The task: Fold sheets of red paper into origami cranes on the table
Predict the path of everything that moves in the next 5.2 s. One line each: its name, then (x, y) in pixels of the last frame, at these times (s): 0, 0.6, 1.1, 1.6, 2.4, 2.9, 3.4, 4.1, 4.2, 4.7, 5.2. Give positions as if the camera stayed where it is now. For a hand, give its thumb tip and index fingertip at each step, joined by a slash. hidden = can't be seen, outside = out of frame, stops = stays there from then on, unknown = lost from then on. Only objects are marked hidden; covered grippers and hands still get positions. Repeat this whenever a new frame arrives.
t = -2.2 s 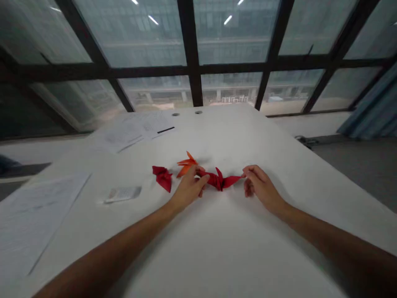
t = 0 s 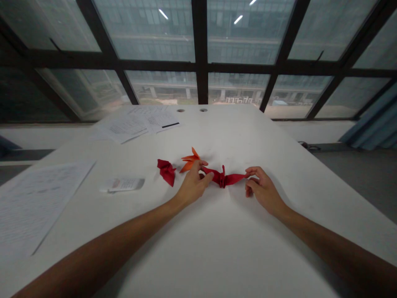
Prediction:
red origami crane: (223, 179) (224, 181) (222, 180) (192, 130) (173, 144) (162, 152) stops
red origami crane: (167, 171) (167, 171) (167, 171) (167, 171) (174, 161) (231, 183) (228, 177) (230, 186) (230, 191) (227, 195) (226, 187)
left hand: (213, 173)/(208, 167) (213, 174)/(210, 169) (210, 174)/(208, 168) (178, 136)/(178, 134) (164, 150)/(167, 149) (218, 171)/(217, 167) (215, 172)/(217, 165) (229, 188)/(228, 194) (230, 188)/(228, 197) (227, 185)/(223, 196) (225, 180)/(222, 190)
right hand: (247, 183)/(247, 173) (247, 183)/(247, 173) (248, 182)/(247, 173) (246, 183)/(246, 174) (245, 182)/(245, 176) (242, 183)/(233, 176) (234, 185)/(236, 192) (239, 185)/(237, 175) (238, 188)/(235, 177) (242, 191)/(239, 192) (242, 178)/(243, 181)

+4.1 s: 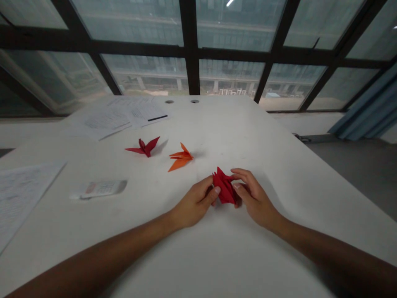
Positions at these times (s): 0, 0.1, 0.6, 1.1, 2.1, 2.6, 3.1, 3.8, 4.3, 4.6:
red origami crane: (224, 186) (224, 192) (221, 196) (220, 187) (223, 183) (225, 186) (225, 186) (227, 185) (229, 188) (228, 188)
left hand: (223, 188)/(222, 194) (224, 189)/(222, 197) (221, 185)/(217, 197) (219, 180)/(216, 190) (223, 191)/(216, 164) (226, 197)/(223, 182) (226, 195)/(222, 188) (222, 186)/(217, 187) (228, 200)/(224, 192) (225, 195)/(223, 180)
right hand: (234, 184)/(231, 173) (233, 187)/(229, 175) (237, 191)/(234, 192) (237, 177)/(238, 180) (229, 193)/(229, 188) (228, 197)/(226, 187) (230, 189)/(230, 194) (235, 180)/(236, 189) (234, 182)/(238, 177) (234, 181)/(234, 175)

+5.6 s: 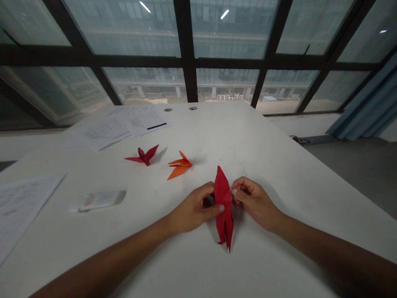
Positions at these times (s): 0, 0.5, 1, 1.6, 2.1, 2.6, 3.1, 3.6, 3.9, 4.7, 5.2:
red origami crane: (223, 205) (217, 197) (218, 196) (222, 189) (225, 193) (223, 206) (219, 203) (224, 200) (222, 200) (218, 208) (222, 209)
left hand: (227, 209)/(230, 199) (216, 194)/(218, 183) (216, 187)/(217, 191) (218, 191)/(216, 169) (220, 198)/(227, 186) (225, 201)/(221, 204) (223, 196)/(215, 172) (220, 193)/(221, 174) (222, 200)/(218, 172) (226, 203)/(224, 194) (223, 210)/(224, 184)
right hand: (232, 191)/(233, 192) (222, 207)/(221, 194) (225, 205)/(223, 202) (228, 203)/(223, 188) (227, 198)/(226, 193) (229, 195)/(228, 194) (225, 202)/(231, 202) (227, 195)/(229, 195) (226, 199)/(227, 194) (223, 211)/(223, 206) (226, 207)/(227, 206)

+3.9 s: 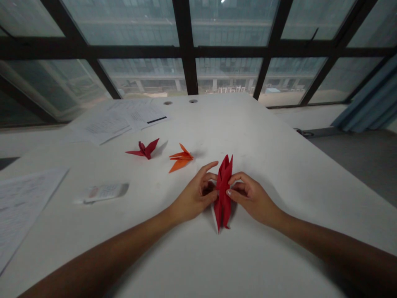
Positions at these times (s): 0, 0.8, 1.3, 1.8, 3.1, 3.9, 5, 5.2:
red origami crane: (223, 192) (219, 199) (223, 201) (225, 190) (223, 189) (224, 195) stops
left hand: (224, 192)/(220, 164) (227, 194)/(226, 186) (225, 202)/(225, 176) (218, 184)/(220, 161) (222, 187)/(218, 173) (221, 190)/(229, 179) (224, 198)/(224, 181) (220, 196)/(221, 172)
right hand: (227, 191)/(229, 186) (225, 202)/(225, 197) (227, 199)/(228, 197) (228, 186)/(231, 188) (230, 186)/(228, 186) (229, 194)/(229, 190) (232, 190)/(230, 183) (231, 190)/(230, 182)

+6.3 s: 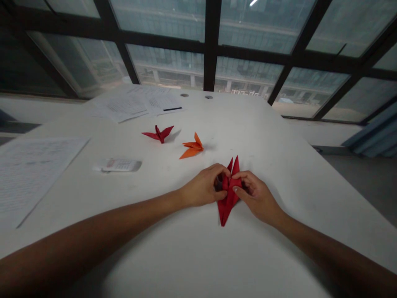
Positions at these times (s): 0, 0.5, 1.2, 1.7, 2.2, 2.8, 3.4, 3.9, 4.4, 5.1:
red origami crane: (229, 191) (227, 187) (229, 180) (232, 187) (232, 189) (232, 190) (233, 188) (231, 190) (231, 187) (233, 182)
left hand: (225, 194)/(230, 180) (220, 184)/(227, 170) (225, 174)/(221, 157) (232, 191)/(234, 173) (233, 191)/(240, 176) (236, 190)/(239, 185) (237, 187)/(237, 180) (236, 189)/(237, 183) (234, 188)/(231, 177) (231, 180)/(228, 174)
right hand: (234, 187)/(232, 181) (235, 185)/(233, 178) (237, 180)/(240, 161) (234, 186)/(233, 171) (233, 186)/(232, 177) (234, 187)/(233, 182) (235, 185)/(233, 180) (233, 186)/(231, 182) (233, 187)/(230, 183) (238, 192)/(233, 174)

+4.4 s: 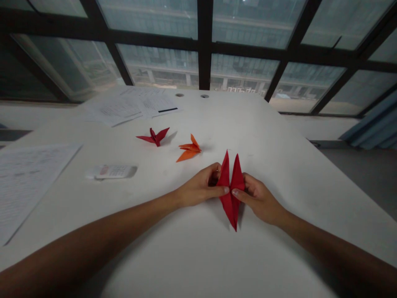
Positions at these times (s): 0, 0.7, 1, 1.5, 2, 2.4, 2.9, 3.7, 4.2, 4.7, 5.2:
red origami crane: (231, 190) (233, 184) (233, 185) (231, 181) (228, 181) (228, 182) (224, 179) (216, 186) (220, 190) (232, 177) (229, 176)
left hand: (234, 192)/(230, 179) (231, 183)/(228, 176) (231, 182)/(228, 176) (230, 179)/(226, 174) (230, 177)/(224, 175) (231, 188)/(228, 175) (225, 187)/(226, 181) (225, 190)/(225, 181) (225, 196)/(228, 184) (229, 182)/(225, 182) (227, 177)/(222, 156)
right hand: (232, 189)/(230, 185) (238, 195)/(232, 176) (238, 196)/(232, 176) (240, 185)/(234, 183) (238, 188)/(234, 181) (229, 197)/(229, 186) (235, 194)/(232, 183) (226, 202)/(227, 191) (231, 200)/(240, 201) (241, 180)/(246, 183) (240, 178)/(238, 186)

